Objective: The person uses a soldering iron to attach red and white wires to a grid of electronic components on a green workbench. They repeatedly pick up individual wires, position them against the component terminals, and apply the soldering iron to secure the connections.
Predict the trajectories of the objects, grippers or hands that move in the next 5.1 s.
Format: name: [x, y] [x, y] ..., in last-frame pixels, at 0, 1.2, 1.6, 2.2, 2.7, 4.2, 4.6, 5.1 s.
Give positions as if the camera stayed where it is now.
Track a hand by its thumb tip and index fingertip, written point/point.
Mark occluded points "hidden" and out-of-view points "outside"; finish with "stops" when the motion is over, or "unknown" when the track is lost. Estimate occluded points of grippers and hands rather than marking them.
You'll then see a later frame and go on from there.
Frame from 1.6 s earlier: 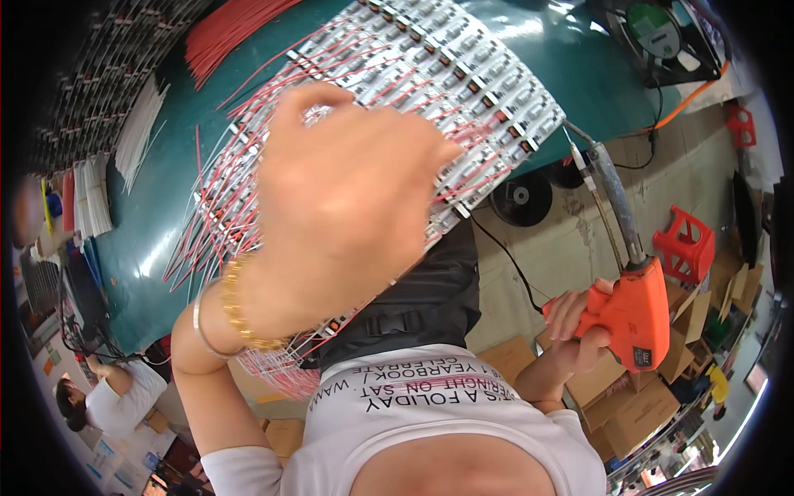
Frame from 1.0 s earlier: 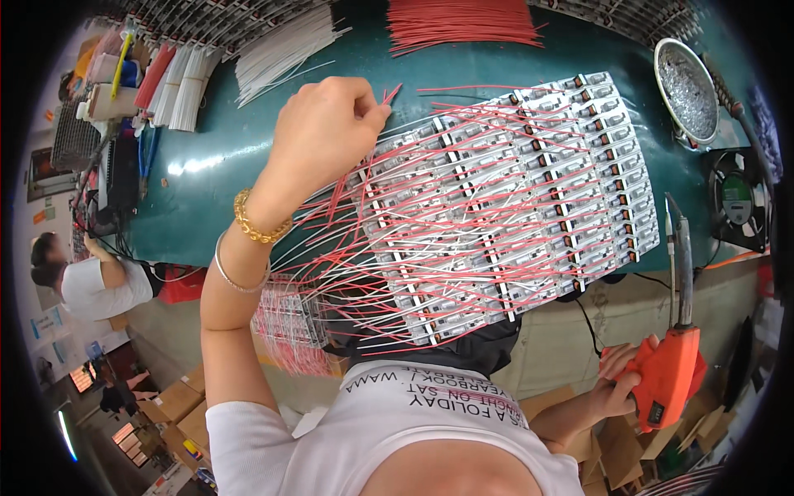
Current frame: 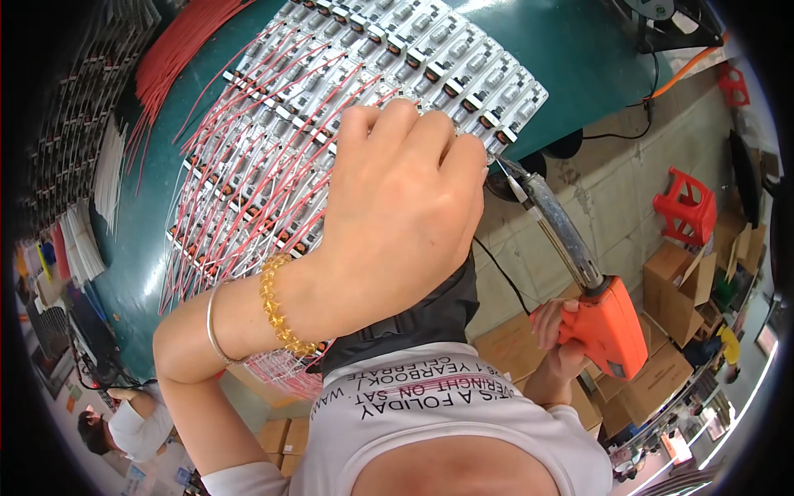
orange soldering gun: [609, 324] hidden hidden [651, 263] [597, 203] [480, 136] [494, 147] [534, 200]
small bunch of white wires: hidden hidden hidden [136, 136] [112, 123] [227, 87] [228, 86] [216, 93]
left hand: [462, 178]/[458, 179] [376, 263]/[379, 206] [162, 179]/[142, 157] [127, 143]/[125, 137] [110, 142]/[109, 145] [226, 94]/[219, 106] [226, 94]/[218, 104] [204, 95]/[204, 102]
right hand: [574, 360]/[560, 301] [670, 28]/[655, 25] unknown

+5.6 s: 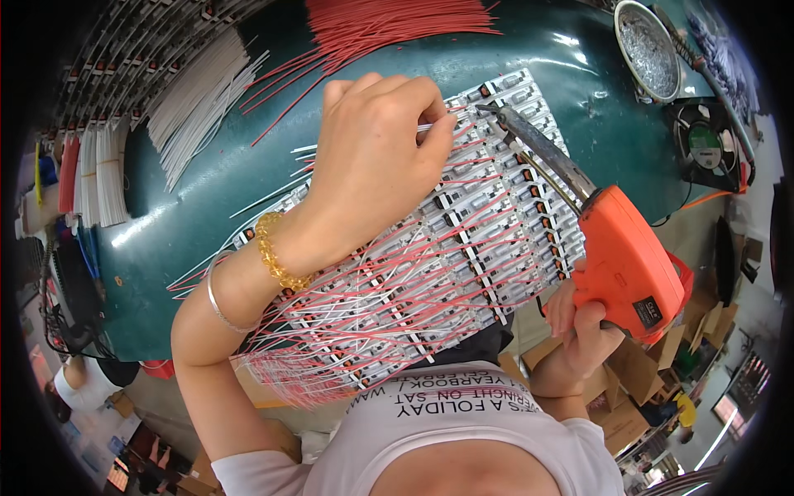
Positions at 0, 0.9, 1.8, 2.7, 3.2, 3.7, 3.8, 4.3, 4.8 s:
orange soldering gun: [624, 258] [631, 278] [628, 282] [611, 291] [627, 291] [639, 274] [642, 281] [644, 307] [619, 314]
small bunch of white wires: [437, 124] [448, 125] [451, 139] [457, 152] [458, 148] hidden hidden hidden hidden
small bunch of white wires: hidden hidden hidden hidden hidden [237, 93] [241, 91] [384, 98] [476, 162]
left hand: [446, 121]/[426, 124] [455, 130]/[446, 121] [459, 137]/[441, 141] [461, 151]/[451, 146] [465, 151]/[454, 142] [222, 88]/[216, 80] [222, 86]/[217, 81] [357, 112]/[346, 108] [467, 169]/[444, 168]
right hand: [596, 307]/[580, 251] [596, 325]/[590, 254] [590, 325]/[591, 265] [567, 335]/[579, 279] [593, 333]/[587, 263] [608, 310]/[598, 255] [609, 315]/[598, 259] [606, 346]/[599, 277] [586, 360]/[581, 292]

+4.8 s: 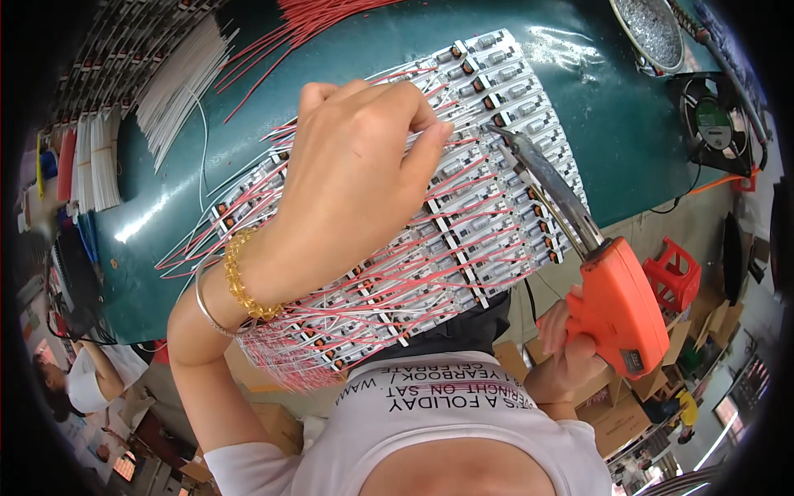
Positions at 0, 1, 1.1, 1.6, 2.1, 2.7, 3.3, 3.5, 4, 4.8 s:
orange soldering gun: [620, 303] [635, 314] [636, 320] [613, 314] [630, 320] [616, 325] [622, 330] [628, 344] [611, 337] [608, 343]
small bunch of white wires: [452, 126] [460, 127] [468, 145] [463, 143] [464, 143] [478, 165] [478, 163] [489, 191] [491, 194] [495, 197]
left hand: [441, 134]/[418, 134] [443, 139]/[428, 136] [446, 155]/[434, 154] [449, 154]/[434, 160] [447, 149]/[433, 155] [460, 172]/[451, 181] [465, 167]/[457, 175] [458, 196]/[451, 202] unknown
right hand: [581, 352]/[579, 276] [592, 354]/[589, 278] [596, 360]/[591, 279] [565, 352]/[574, 293] [591, 356]/[586, 284] [572, 364]/[579, 301] [587, 358]/[585, 299] [587, 371]/[581, 304] [566, 376]/[575, 312] [568, 376]/[565, 334]

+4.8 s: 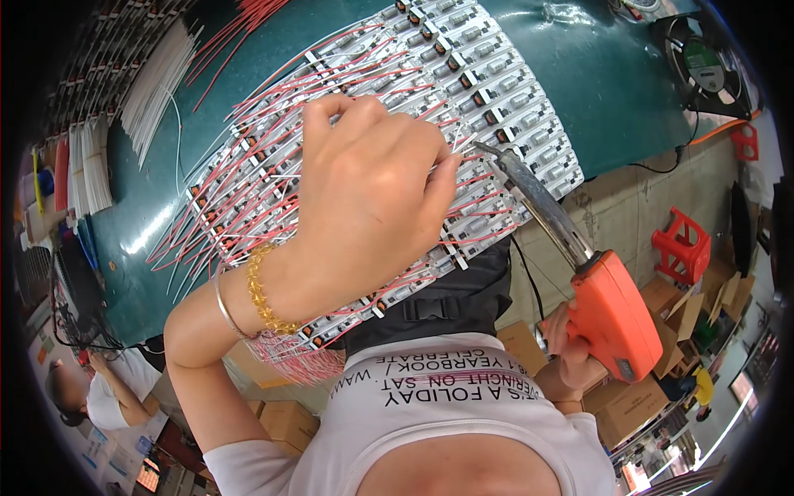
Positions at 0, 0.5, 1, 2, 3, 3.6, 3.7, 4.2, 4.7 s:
orange soldering gun: [615, 312] [620, 316] [624, 322] [623, 322] [621, 318] [632, 330] [626, 329] [614, 328] [624, 339]
small bunch of white wires: [462, 149] [458, 149] [452, 148] [453, 148] [459, 149] [479, 175] [473, 171] [470, 169] [481, 177]
left hand: [434, 161]/[429, 164] [436, 160]/[431, 163] [430, 156]/[432, 153] [433, 155]/[421, 157] [444, 154]/[433, 160] [447, 174]/[439, 172] [449, 175]/[439, 179] [451, 171]/[439, 180] [457, 182]/[447, 182]
right hand: [571, 351]/[567, 306] [581, 359]/[586, 283] [586, 365]/[588, 282] [586, 367]/[579, 284] [579, 362]/[584, 282] [595, 375]/[589, 289] [589, 376]/[586, 295] [569, 367]/[576, 303] [586, 383]/[586, 301]

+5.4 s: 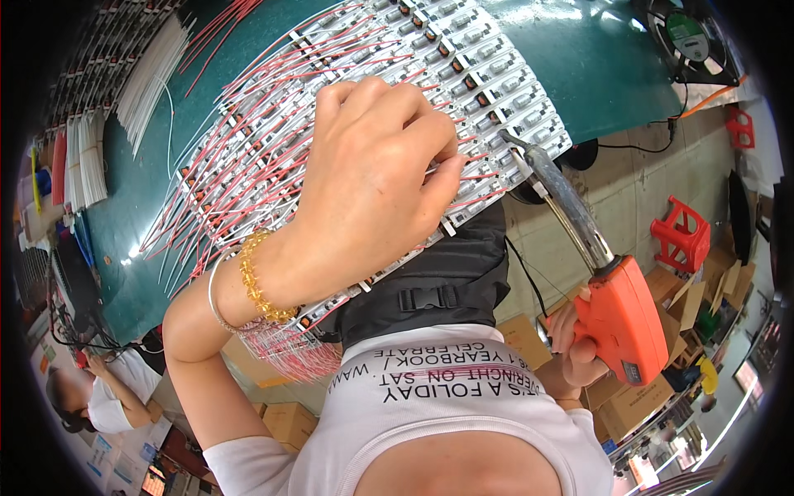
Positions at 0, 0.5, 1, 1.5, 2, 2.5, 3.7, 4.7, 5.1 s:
orange soldering gun: [625, 317] [649, 268] [644, 252] [639, 247] [647, 296] [617, 333] [614, 337] [644, 297] [658, 275]
small bunch of white wires: hidden hidden [189, 56] [181, 57] [300, 101] [466, 195] [475, 199] hidden hidden
left hand: [445, 158]/[438, 158] [367, 120]/[354, 102] [187, 80]/[178, 80] [166, 73]/[162, 76] [291, 122]/[282, 115] [432, 183]/[436, 177] [447, 199]/[449, 200] [323, 81]/[275, 35] [325, 79]/[278, 65]
right hand: [587, 359]/[589, 281] [613, 308]/[600, 240] [607, 287]/[593, 222] [603, 279]/[593, 221] [603, 341]/[598, 258] [573, 369]/[578, 306] [570, 372]/[563, 332] [607, 334]/[603, 260] [623, 306]/[616, 233]

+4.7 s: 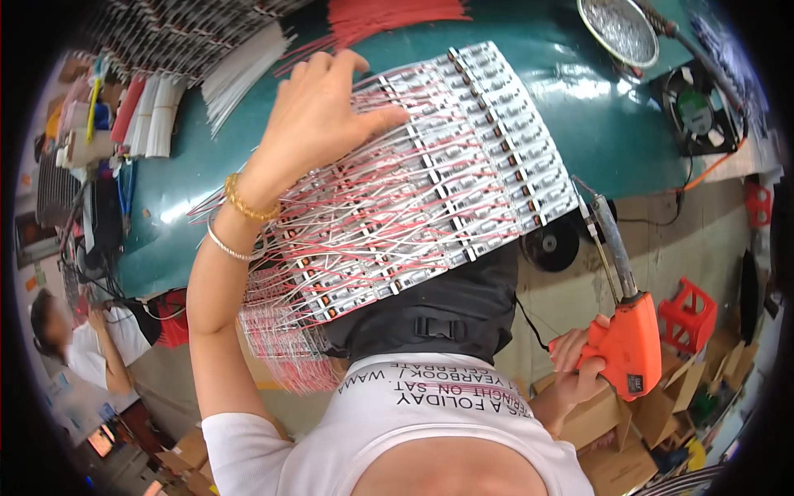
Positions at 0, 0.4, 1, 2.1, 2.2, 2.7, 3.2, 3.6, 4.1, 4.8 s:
orange soldering gun: [633, 342] [646, 320] [691, 279] [653, 243] [649, 247] [674, 271] [672, 303] [666, 251] [690, 256] [600, 206]
component panel with red and white wires: [416, 184] [419, 177] [246, 374] [264, 323] stops
unwired component panel: hidden hidden hidden hidden hidden [106, 57] [476, 119] [499, 126] stops
small bunch of white wires: hidden hidden hidden hidden hidden hidden hidden hidden [287, 49] [320, 119]
left hand: [395, 120]/[364, 72] [399, 119]/[360, 97] [213, 375]/[216, 369] unknown
right hand: [596, 372]/[599, 309] [611, 345]/[612, 283] [674, 293]/[659, 235] [623, 245]/[623, 208] [622, 250]/[622, 216] [642, 271]/[647, 230] [640, 295]/[650, 259] [615, 251]/[628, 212] [631, 255]/[658, 209] [545, 282]/[543, 198]

